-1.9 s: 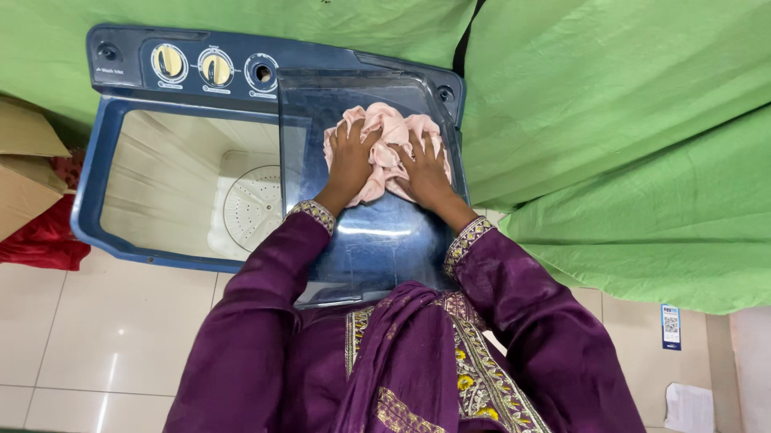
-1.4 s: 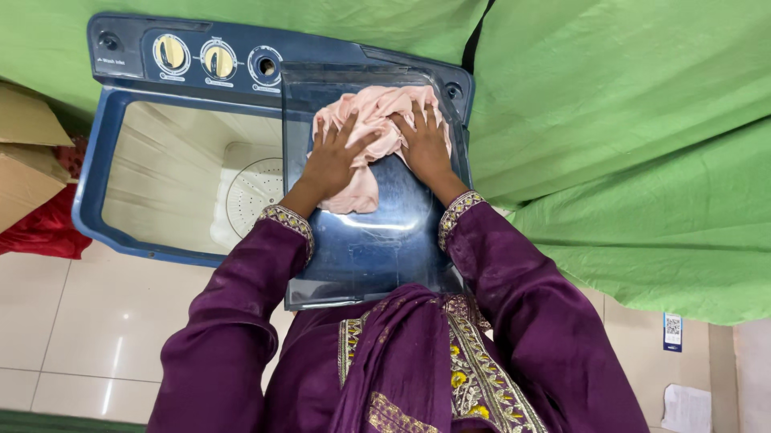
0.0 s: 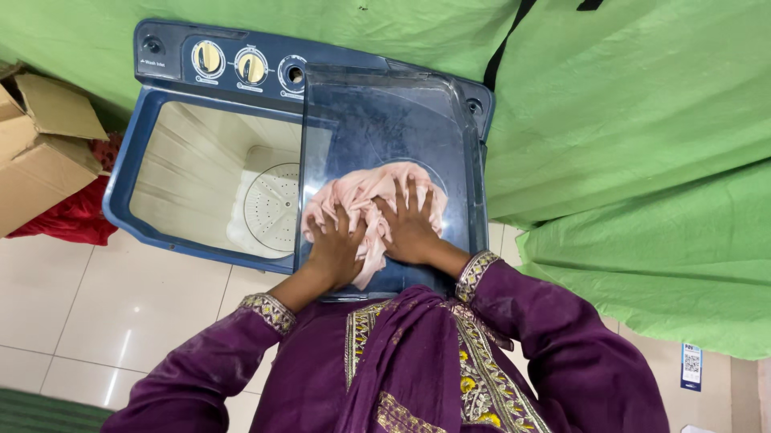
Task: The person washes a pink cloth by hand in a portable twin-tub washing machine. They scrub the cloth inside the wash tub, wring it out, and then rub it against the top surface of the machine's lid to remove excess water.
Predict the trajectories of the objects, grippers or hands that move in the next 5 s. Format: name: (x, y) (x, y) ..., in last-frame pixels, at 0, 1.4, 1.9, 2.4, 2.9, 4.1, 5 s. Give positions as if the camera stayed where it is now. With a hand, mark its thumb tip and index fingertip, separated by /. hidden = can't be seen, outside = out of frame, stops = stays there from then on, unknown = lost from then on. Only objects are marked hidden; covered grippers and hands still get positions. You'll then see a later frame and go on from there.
pink cloth: (373, 214) (406, 234) (363, 204) (399, 196) (457, 209) (135, 244) (184, 235)
translucent blue wash tub lid: (392, 180) (392, 180) (392, 180) (392, 180) (392, 180) outside (213, 163)
left hand: (363, 259)/(361, 213) (381, 283)/(400, 230) (339, 255)/(353, 201) (389, 236)/(397, 195) (444, 241)/(457, 204) (123, 221)/(102, 200) (175, 216)/(198, 203)
right hand: (381, 236)/(378, 195) (400, 273)/(426, 227) (350, 247)/(372, 185) (411, 218)/(410, 182) (464, 218)/(486, 190) (171, 258)/(150, 257) (160, 248)/(114, 243)

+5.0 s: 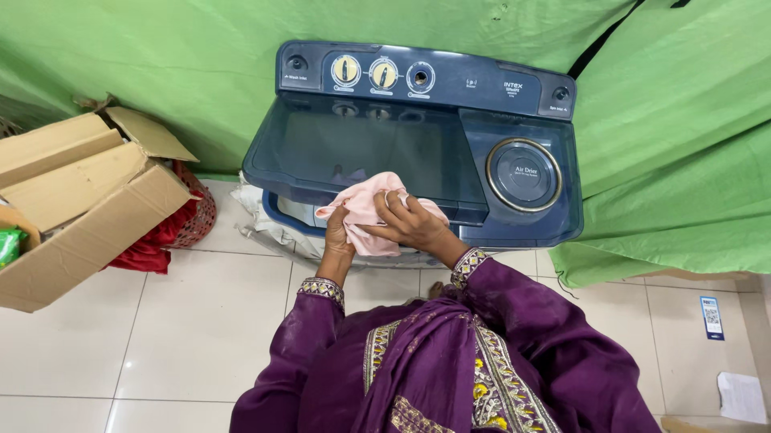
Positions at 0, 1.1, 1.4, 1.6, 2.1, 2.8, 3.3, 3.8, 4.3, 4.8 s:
pink cloth: (376, 213) (379, 214) (404, 202) (410, 187) (435, 123) (445, 92) (446, 175) (455, 217) (465, 205) (491, 162)
left hand: (349, 203)/(358, 192) (370, 220)/(343, 189) (408, 237)/(403, 199) (414, 211)/(413, 176) (438, 142)/(434, 109) (449, 112)/(445, 80) (448, 195)/(442, 165) (452, 244)/(452, 211) (463, 229)/(463, 198) (496, 179)/(494, 148)
right hand: (380, 219)/(352, 215) (403, 233)/(396, 200) (405, 252)/(416, 208) (413, 218)/(424, 186) (435, 144)/(444, 120) (451, 113)/(460, 90) (452, 190)/(460, 168) (459, 237)/(472, 215) (474, 220)/(486, 197) (504, 169)/(513, 148)

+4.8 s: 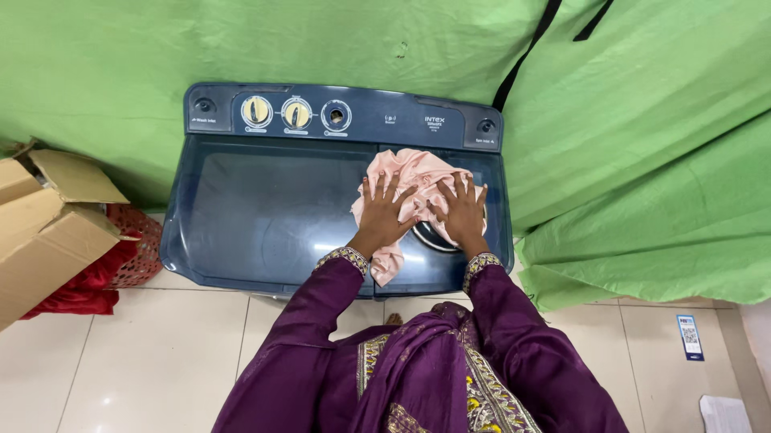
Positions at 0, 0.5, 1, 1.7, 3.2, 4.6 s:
pink cloth: (416, 200) (429, 142) (440, 133) (459, 201) (315, 250) (323, 212)
left hand: (419, 218)/(415, 186) (440, 164)/(435, 131) (450, 155)/(448, 122) (456, 229)/(465, 202) (309, 281)/(308, 246) (354, 223)/(326, 193)
right hand: (431, 206)/(440, 183) (445, 154)/(456, 131) (452, 146)/(467, 121) (481, 220)/(488, 201) (340, 273)/(348, 241) (369, 244)/(358, 218)

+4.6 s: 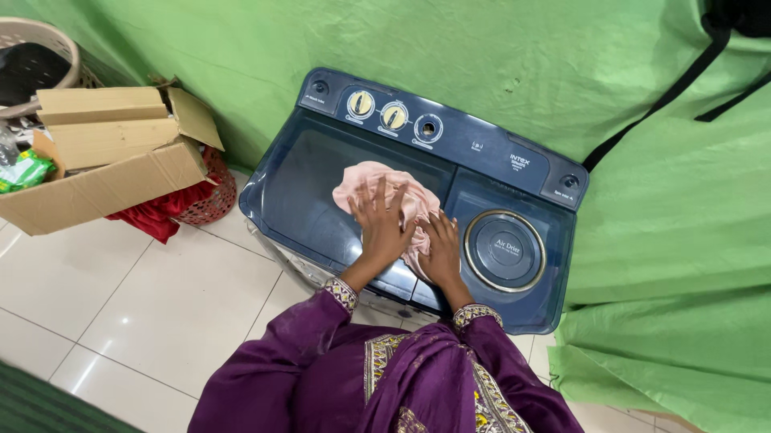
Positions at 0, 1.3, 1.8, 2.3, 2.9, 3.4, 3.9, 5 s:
pink cloth: (389, 204) (333, 145) (321, 121) (320, 119) (284, 159) (263, 205) (300, 241) (324, 229)
left hand: (413, 224)/(399, 187) (344, 159)/(331, 128) (328, 135)/(314, 105) (323, 130)/(312, 100) (278, 167)/(265, 149) (253, 221)/(239, 201) (297, 266)/(294, 230) (300, 251)/(321, 227)
right hand: (419, 249)/(419, 221) (351, 180)/(351, 143) (324, 151)/(331, 116) (312, 136)/(325, 108) (269, 175)/(274, 142) (254, 235)/(246, 196) (323, 282)/(314, 240) (325, 277)/(342, 239)

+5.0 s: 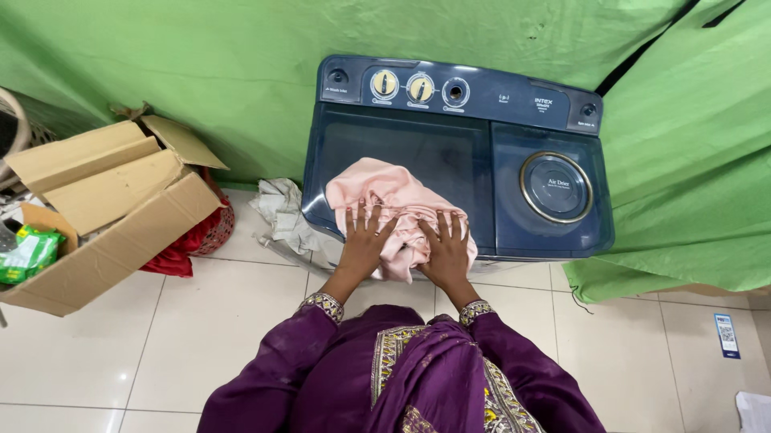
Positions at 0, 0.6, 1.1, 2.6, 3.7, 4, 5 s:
pink cloth: (398, 216) (326, 202) (348, 194) (384, 121) (329, 126) (322, 156) (390, 221)
left hand: (380, 244)/(396, 216) (325, 235)/(307, 187) (342, 209)/(338, 181) (377, 134)/(382, 107) (316, 143)/(309, 125) (310, 175)/(303, 157) (384, 246)/(379, 217)
right hand: (413, 260)/(422, 220) (331, 247)/(327, 196) (364, 193)/(356, 172) (383, 141)/(396, 111) (321, 145)/(321, 119) (310, 174)/(311, 148) (400, 250)/(397, 218)

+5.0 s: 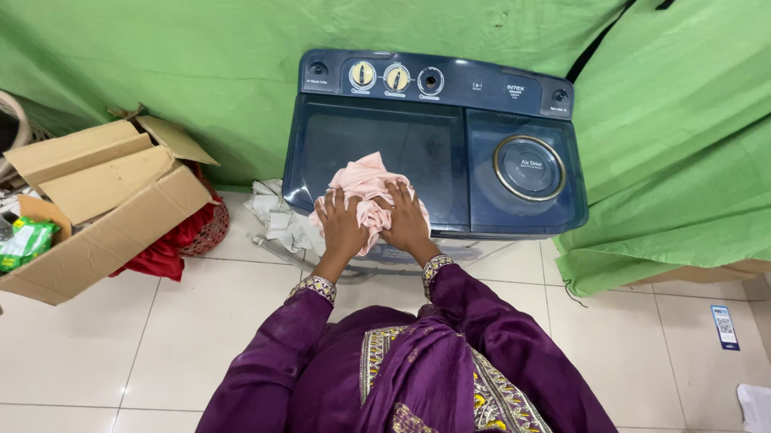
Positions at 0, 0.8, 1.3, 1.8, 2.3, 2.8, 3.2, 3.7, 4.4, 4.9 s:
pink cloth: (367, 201) (460, 216) (390, 210) (413, 210) (452, 218) (360, 205) (315, 184) (317, 158) (328, 81) (328, 73)
left hand: (363, 225)/(357, 197) (447, 245)/(457, 212) (378, 244)/(379, 207) (407, 242)/(404, 206) (443, 252)/(449, 214) (346, 236)/(349, 197) (320, 234)/(303, 183) (323, 198)/(307, 142) (335, 120)/(318, 72) (332, 108)/(315, 63)
right hand: (378, 229)/(374, 198) (467, 241)/(472, 212) (403, 246)/(399, 209) (435, 249)/(426, 215) (461, 250)/(467, 218) (365, 251)/(370, 205) (316, 221)/(314, 178) (311, 174)/(312, 139) (319, 90)/(325, 61) (319, 80)/(325, 52)

